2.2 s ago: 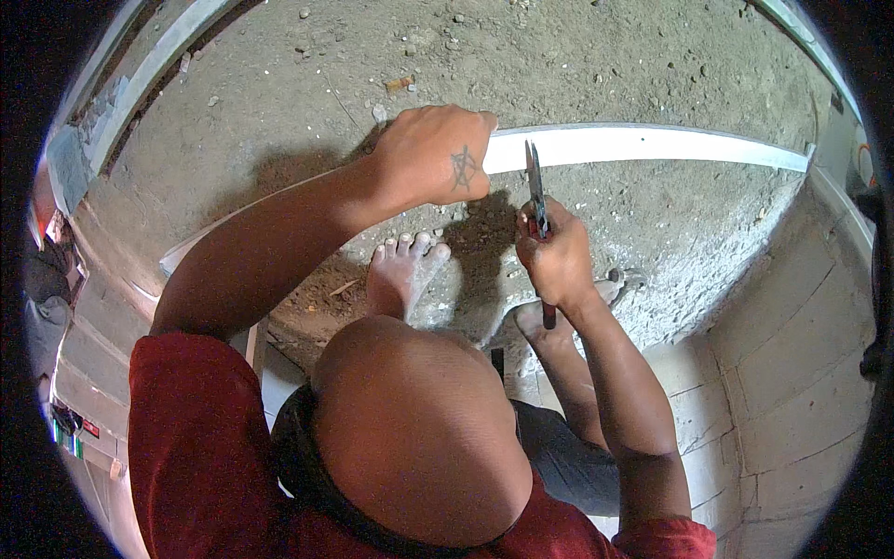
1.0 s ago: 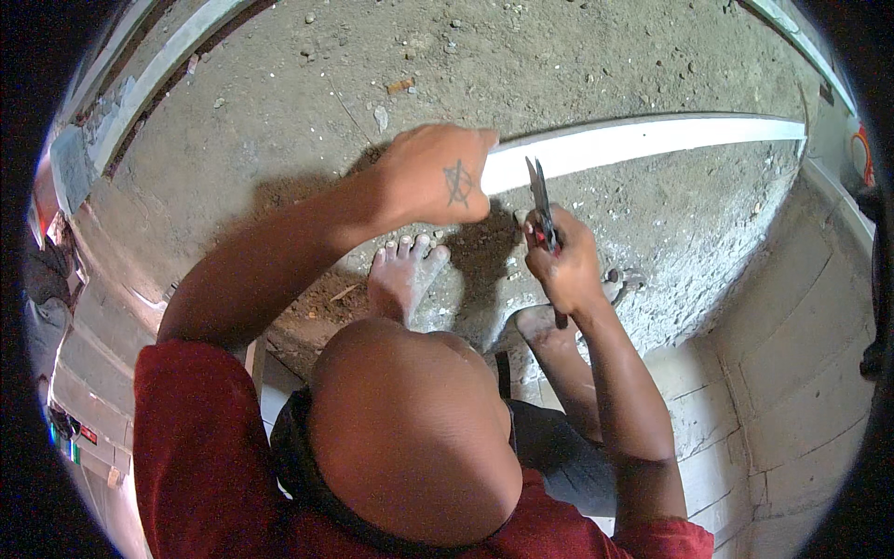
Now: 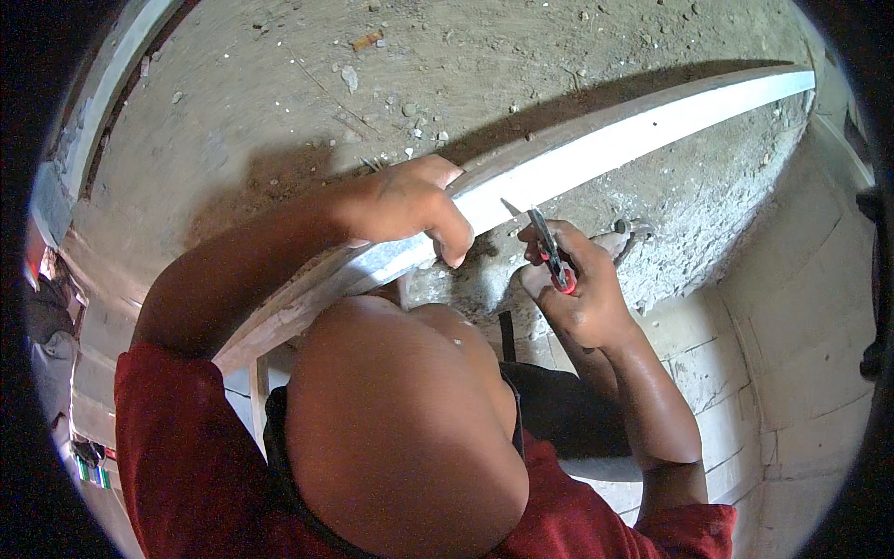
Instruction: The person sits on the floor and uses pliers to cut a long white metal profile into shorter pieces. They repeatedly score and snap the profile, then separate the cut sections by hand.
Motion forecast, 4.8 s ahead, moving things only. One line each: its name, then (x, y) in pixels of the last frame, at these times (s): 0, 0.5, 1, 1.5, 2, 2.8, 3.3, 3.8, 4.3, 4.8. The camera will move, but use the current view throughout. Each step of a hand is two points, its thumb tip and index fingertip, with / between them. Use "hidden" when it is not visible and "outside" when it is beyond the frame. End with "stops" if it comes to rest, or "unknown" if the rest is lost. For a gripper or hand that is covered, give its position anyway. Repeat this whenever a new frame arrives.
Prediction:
long white metal profile: (517, 182) (518, 182) (515, 184) (514, 186) (513, 190) (518, 190) (525, 216) (504, 193) (497, 192) (495, 192)
red and black tin snips: (553, 257) (549, 266) (557, 264) (558, 258) (556, 257) (556, 259) (556, 291) (539, 274) stops
left hand: (457, 254)/(456, 230) (443, 252)/(455, 237) (453, 249)/(460, 254) (459, 254)/(453, 258) (460, 253)/(458, 260) (457, 265)/(465, 247) (465, 278)/(462, 238) (442, 260)/(444, 242) (437, 253)/(444, 254) (432, 254)/(443, 249)
right hand: (536, 280)/(531, 243) (553, 329)/(539, 270) (553, 323)/(543, 276) (554, 314)/(542, 268) (554, 312)/(542, 266) (555, 306)/(548, 278) (545, 321)/(547, 305) (548, 324)/(534, 277) (548, 314)/(542, 288) (538, 308)/(538, 279)

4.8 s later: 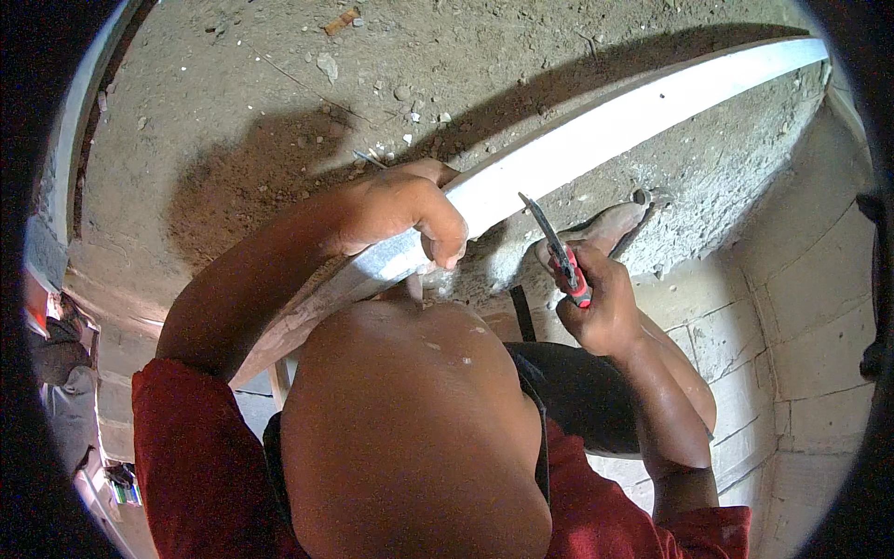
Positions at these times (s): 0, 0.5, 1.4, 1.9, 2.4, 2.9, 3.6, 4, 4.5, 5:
long white metal profile: (510, 179) (512, 196) (512, 193) (499, 196) (502, 194) (488, 206) outside outside outside (482, 19)
red and black tin snips: (562, 260) (555, 278) (548, 260) (549, 263) (543, 247) (533, 269) (478, 72) (473, 72) (469, 85) (498, 114)
left hand: (445, 259)/(456, 247) (450, 268)/(457, 231) (457, 242)/(449, 196) (450, 238)/(445, 193) (449, 240)/(446, 189) (499, 264)/(468, 189) (500, 236)/(499, 162) (504, 194)/(503, 158) (465, 208)/(458, 173) (408, 84)/(386, 24)
right hand: (560, 296)/(559, 264) (563, 318)/(558, 291) (550, 297)/(552, 273) (553, 302)/(547, 274) (550, 296)/(543, 268) (535, 304)/(537, 283) (459, 126)/(469, 124) (457, 124)/(463, 119) (453, 129)/(464, 120) (486, 165)/(494, 144)

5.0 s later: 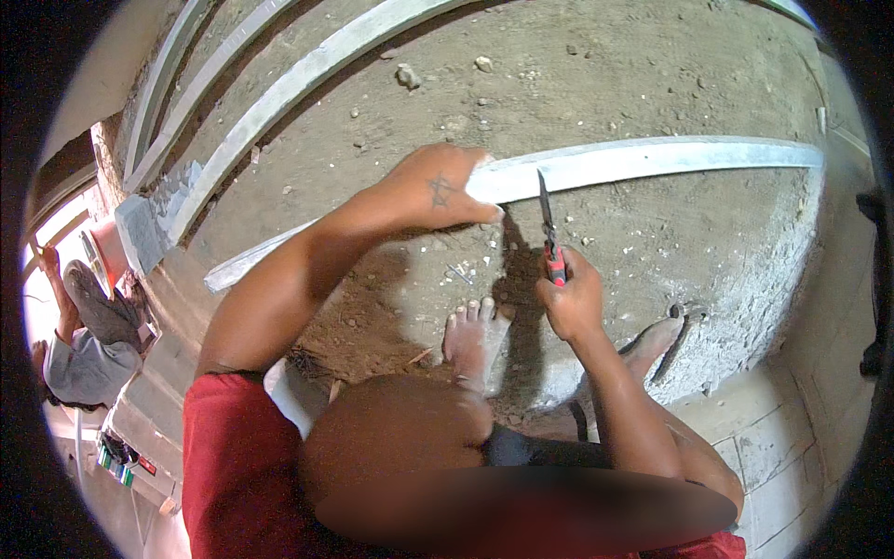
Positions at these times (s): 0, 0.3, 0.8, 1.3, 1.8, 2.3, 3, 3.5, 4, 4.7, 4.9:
long white metal profile: (538, 172) (525, 157) (534, 160) (536, 159) (533, 164) (534, 164) (528, 210) (546, 225) (538, 199) (534, 172) (553, 121)
red and black tin snips: (552, 245) (547, 248) (558, 250) (565, 247) (598, 234) (578, 245) (641, 207) (656, 195) (621, 269) (581, 282) (580, 278)
left hand: (489, 218)/(476, 172) (472, 201)/(467, 157) (493, 204)/(476, 155) (516, 204)/(478, 153) (516, 204)/(483, 168) (516, 202)/(484, 167) (492, 259)/(492, 228) (512, 295)/(534, 266) (514, 249)/(535, 223) (511, 239)/(506, 166) (530, 225)/(521, 116)
right hand: (542, 284)/(549, 268) (541, 298)/(545, 272) (551, 292)/(549, 275) (559, 288)/(561, 276) (615, 280)/(625, 278) (586, 293)/(596, 294) (603, 223)/(608, 225) (613, 197)/(619, 199) (589, 297)/(600, 286) (553, 314)/(565, 315) (548, 312)/(555, 303)

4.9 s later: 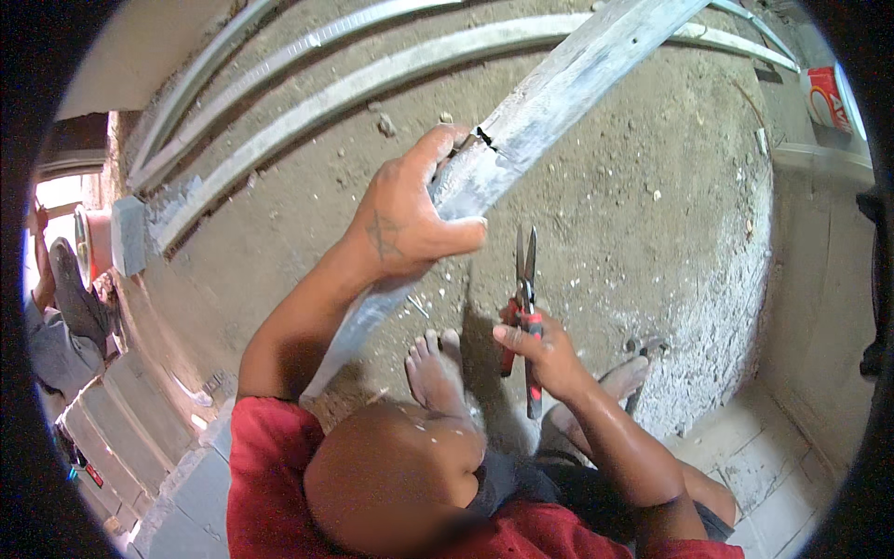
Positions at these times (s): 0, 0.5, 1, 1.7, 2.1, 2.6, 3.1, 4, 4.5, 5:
long white metal profile: (492, 151) (584, 15) hidden (443, 149) (473, 185) (494, 196) (495, 205) (502, 204) (498, 203) (495, 200)
red and black tin snips: (527, 300) (550, 222) (772, 221) (730, 171) (664, 168) (595, 248) (519, 281) (523, 277) (518, 272) (513, 269)
right hand: (497, 331)/(506, 329) (506, 257)/(520, 231) (724, 268)/(728, 203) (686, 188)/(732, 159) (639, 190)/(680, 167) (565, 282)/(572, 265) (502, 311)/(509, 322) (505, 303)/(519, 316) (496, 295)/(516, 309) (495, 290)/(512, 303)

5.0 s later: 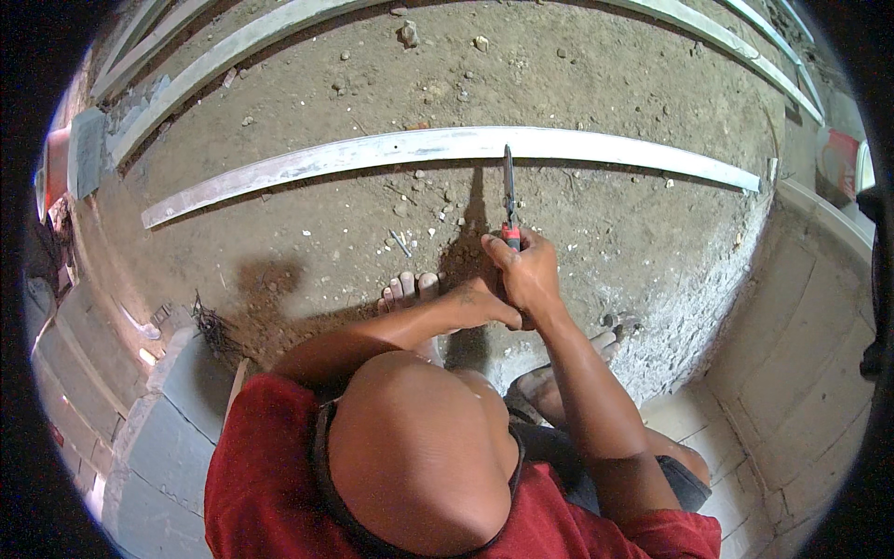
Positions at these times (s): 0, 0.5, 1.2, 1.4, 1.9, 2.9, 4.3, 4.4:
red and black tin snips: (511, 219) (511, 218) (512, 217) (514, 213) (514, 209) (505, 201) (516, 250) (518, 241)
left hand: (520, 325)/(523, 299) (513, 314)/(523, 281) (481, 164)/(480, 115) (482, 166)/(482, 125) (483, 164)/(481, 126) (506, 303)/(503, 280) (453, 162)/(460, 123) (451, 162)/(459, 122)
right hand: (489, 239)/(504, 256) (490, 242)/(501, 250) (492, 245)/(501, 254) (492, 239)/(502, 250) (488, 232)/(497, 241) (486, 227)/(491, 230) (495, 279)/(497, 274) (498, 270)/(498, 274)

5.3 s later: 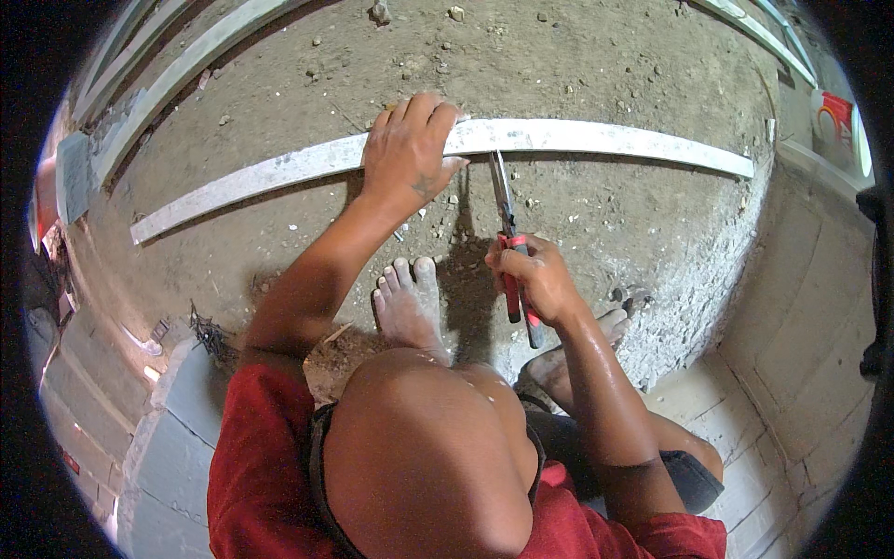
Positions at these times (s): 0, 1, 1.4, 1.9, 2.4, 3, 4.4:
long white metal profile: (494, 136) (482, 141) (484, 144) (527, 185) (519, 201) (622, 80) hidden
red and black tin snips: (510, 229) (521, 275) (513, 265) (496, 267) stops
left hand: (460, 162)/(455, 114) (424, 163)/(432, 125) (427, 171)/(436, 124) (478, 214)/(480, 163) (496, 215)/(487, 191) (585, 135)/(522, 76) unknown
right hand: (498, 260)/(493, 262) (517, 311)/(542, 279) (521, 308)/(547, 260) (774, 221)/(746, 161) (773, 239)/(762, 217) unknown

